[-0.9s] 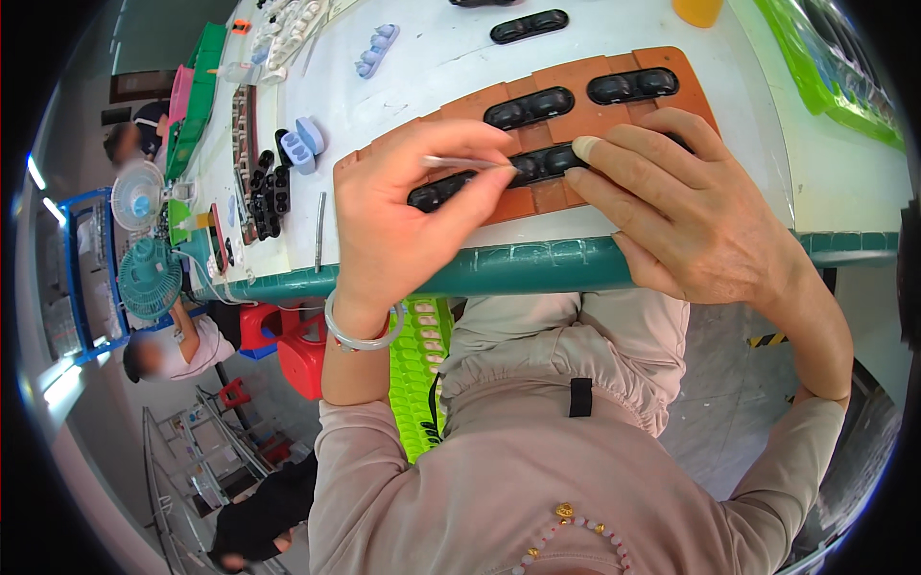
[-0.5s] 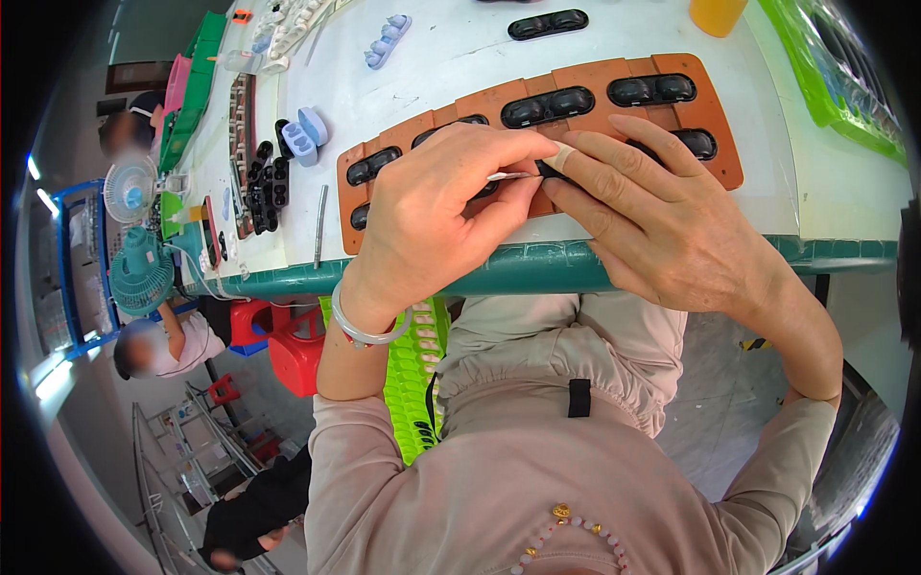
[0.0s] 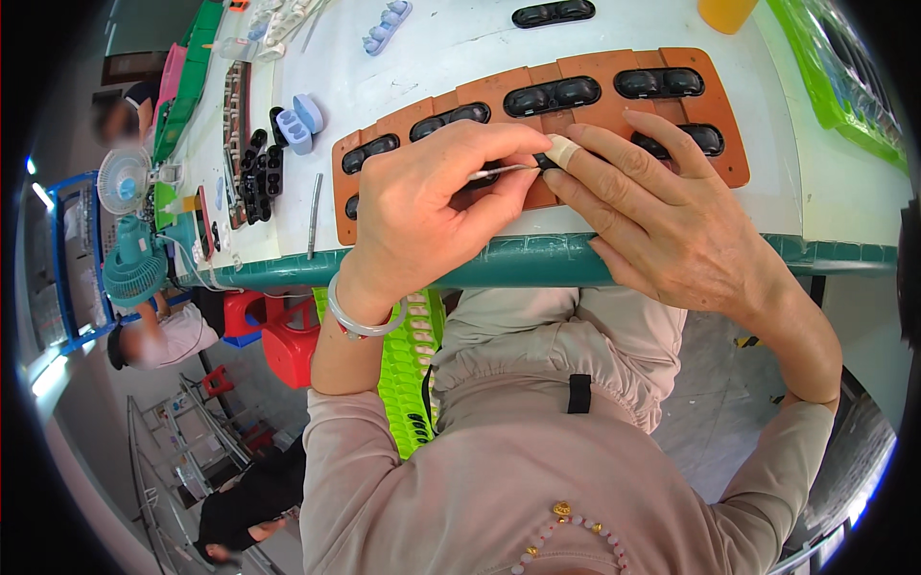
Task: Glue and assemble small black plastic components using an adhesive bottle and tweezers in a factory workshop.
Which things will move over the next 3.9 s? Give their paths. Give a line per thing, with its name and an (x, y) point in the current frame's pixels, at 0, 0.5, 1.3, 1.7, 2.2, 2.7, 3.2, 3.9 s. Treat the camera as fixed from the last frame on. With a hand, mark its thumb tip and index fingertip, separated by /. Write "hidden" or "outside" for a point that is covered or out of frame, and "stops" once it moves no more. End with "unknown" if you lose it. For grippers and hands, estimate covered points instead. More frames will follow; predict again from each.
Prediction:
metal tweezers: (504, 170) (406, 141) (454, 199) (459, 192) (447, 188) (414, 185) (431, 204) (358, 197)
left hand: (517, 174)/(529, 142) (437, 153)/(441, 110) (467, 182)/(477, 168) (468, 183)/(478, 170) (456, 185)/(461, 169) (428, 188)/(435, 170) (433, 196)/(438, 185) (370, 207)/(370, 190)
right hand: (614, 224)/(564, 173) (617, 226)/(564, 171) (570, 220)/(513, 181) (565, 231)/(514, 179) (567, 225)/(516, 183) (539, 243)/(484, 194) (529, 250)/(468, 190) (530, 259)/(478, 190)

